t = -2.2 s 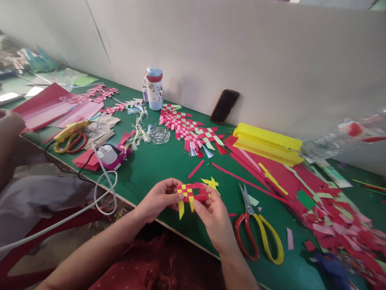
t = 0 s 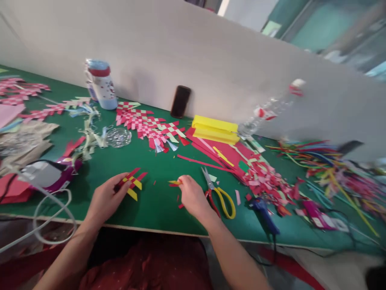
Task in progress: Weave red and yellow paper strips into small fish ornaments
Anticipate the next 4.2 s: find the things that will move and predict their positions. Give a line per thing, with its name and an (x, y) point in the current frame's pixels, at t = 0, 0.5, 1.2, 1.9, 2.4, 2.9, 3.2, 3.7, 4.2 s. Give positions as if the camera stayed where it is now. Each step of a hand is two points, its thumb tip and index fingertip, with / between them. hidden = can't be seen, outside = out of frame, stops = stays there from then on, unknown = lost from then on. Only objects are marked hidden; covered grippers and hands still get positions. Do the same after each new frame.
red and yellow woven paper fish: (129, 181) (130, 183) (131, 180) (132, 181) (138, 188) (155, 186) (160, 185) (163, 194) (164, 198)
bunch of yellow paper offcuts: (176, 183) (270, 178) (260, 176) stops
short red paper strip: (182, 206) (182, 206) (188, 202) (157, 187) hidden hidden hidden hidden hidden
left hand: (133, 181)/(130, 176) (132, 184)/(129, 178) (130, 180)/(129, 173) (125, 176)/(127, 167) (134, 192)/(141, 172) (158, 186)/(157, 170) (163, 184)/(159, 172) (161, 195)/(166, 197) (161, 195)/(165, 199)
right hand: (184, 185)/(178, 184) (270, 171)/(273, 170) (191, 202)/(184, 196) (159, 183)/(156, 190) (217, 166)/(213, 168) (240, 173)/(240, 168) (169, 202)/(173, 191) (177, 195)/(171, 197) (171, 202)/(171, 192)

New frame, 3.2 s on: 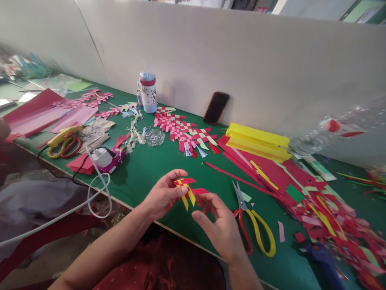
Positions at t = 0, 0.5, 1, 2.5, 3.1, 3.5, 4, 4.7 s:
red and yellow woven paper fish: (184, 188) (187, 199) (186, 204) (173, 196) (177, 195) (175, 194) (175, 194) (178, 196)
blue hot glue gun: (321, 259) (321, 259) (321, 259) outside (358, 271) (329, 257) outside (244, 224)
left hand: (188, 188)/(185, 176) (185, 199)/(190, 202) (185, 199)/(188, 204) (168, 209)/(175, 202) (175, 200)/(181, 196) (258, 210)/(252, 186) (313, 215)/(313, 211) (182, 191)/(184, 188)
right hand: (192, 209)/(196, 199) (201, 204)/(195, 203) (193, 209)/(196, 199) outside unknown

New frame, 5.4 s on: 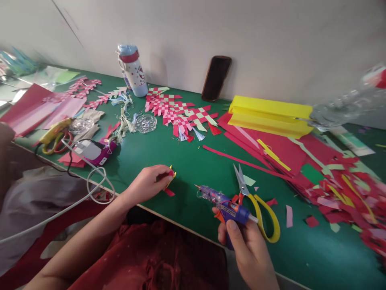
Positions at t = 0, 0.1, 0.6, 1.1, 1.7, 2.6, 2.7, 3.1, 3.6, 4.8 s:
red and yellow woven paper fish: (169, 179) (166, 178) (166, 181) (174, 184) stops
blue hot glue gun: (228, 207) (227, 207) (226, 207) (243, 214) (227, 212) (206, 205) (204, 204) (214, 206) (208, 205) (204, 202)
left hand: (172, 176)/(172, 180) (169, 174)/(168, 177) (168, 170)/(168, 173) (165, 186)/(171, 183) (175, 190)/(178, 184) (174, 185)/(176, 188) (174, 185)/(177, 188) (176, 188)/(176, 187) (175, 185)/(175, 187) (168, 188)/(175, 187)
right hand: (230, 219)/(220, 210) (228, 219)/(219, 210) (226, 219)/(217, 210) (243, 223)/(233, 216) (230, 223)/(220, 214) (208, 216)/(202, 214) (208, 215)/(202, 211) (217, 217)/(209, 210) (210, 216)/(205, 214) (208, 213)/(204, 211)

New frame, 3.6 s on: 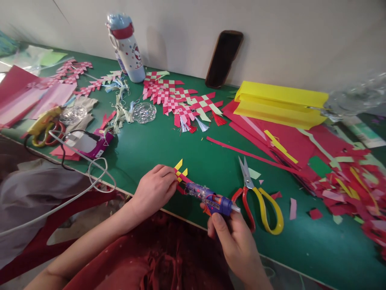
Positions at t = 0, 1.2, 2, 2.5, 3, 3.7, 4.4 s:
red and yellow woven paper fish: (179, 176) (178, 176) (176, 177) (174, 185) (163, 203) (166, 184) (165, 181)
scissors with red and yellow handles: (250, 190) (250, 190) (250, 190) (250, 190) (250, 190) (265, 205) (201, 215)
blue hot glue gun: (213, 201) (211, 198) (289, 213) (302, 207) (303, 212) stops
left hand: (177, 179)/(177, 181) (170, 183)/(177, 181) (166, 185)/(175, 176) (167, 216)/(175, 186) (156, 203)/(162, 203) (165, 182)/(166, 182) (167, 175)/(165, 179)
right hand: (215, 211)/(209, 209) (213, 208)/(208, 206) (295, 216)/(280, 213) (301, 213)/(320, 200) (244, 203)/(261, 191) (249, 225)/(262, 196) (200, 230)/(199, 202)

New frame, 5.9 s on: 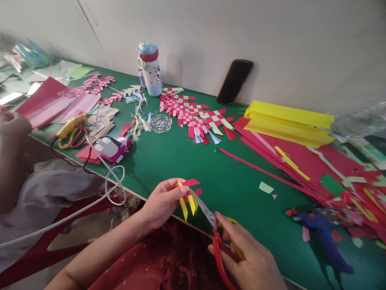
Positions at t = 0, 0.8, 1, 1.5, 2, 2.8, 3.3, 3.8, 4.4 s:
red and yellow woven paper fish: (186, 192) (185, 190) (184, 187) (195, 194) (210, 195) (202, 188) (197, 187) (200, 193) (205, 197)
scissors with red and yellow handles: (217, 228) (229, 221) (248, 205) (257, 203) stops
left hand: (189, 187)/(187, 190) (188, 183)/(185, 188) (186, 180)/(184, 184) (198, 192)/(195, 179) (210, 202)/(205, 177) (211, 198)/(199, 173) (205, 197)/(200, 176) (201, 199)/(203, 183) (198, 200)/(203, 187)
right hand: (215, 242)/(216, 213) (229, 234)/(228, 207) (247, 218)/(252, 197) (248, 210)/(245, 198) (215, 200)/(214, 205) (219, 196)/(217, 199) (223, 194)/(219, 199) (235, 199)/(225, 191) (214, 200)/(212, 201)

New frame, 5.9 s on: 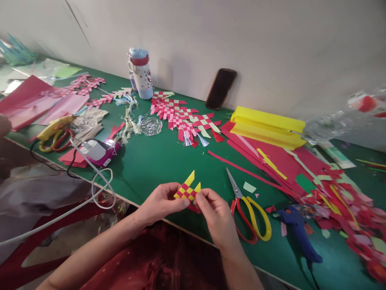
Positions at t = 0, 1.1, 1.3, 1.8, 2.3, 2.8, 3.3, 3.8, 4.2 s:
left hand: (192, 200)/(192, 197) (180, 189)/(176, 197) (178, 190)/(176, 198) (166, 192)/(173, 185) (181, 225)/(190, 197) (182, 225)/(188, 199) (184, 226)/(192, 198) (193, 228)/(197, 195) (189, 226)/(194, 210)
right hand: (196, 193)/(195, 202) (191, 196)/(187, 200) (190, 196)/(188, 202) (203, 198)/(194, 190) (201, 197)/(194, 190) (201, 192)/(199, 189) (202, 185)/(200, 188) (238, 194)/(235, 200) (217, 196)/(216, 180)

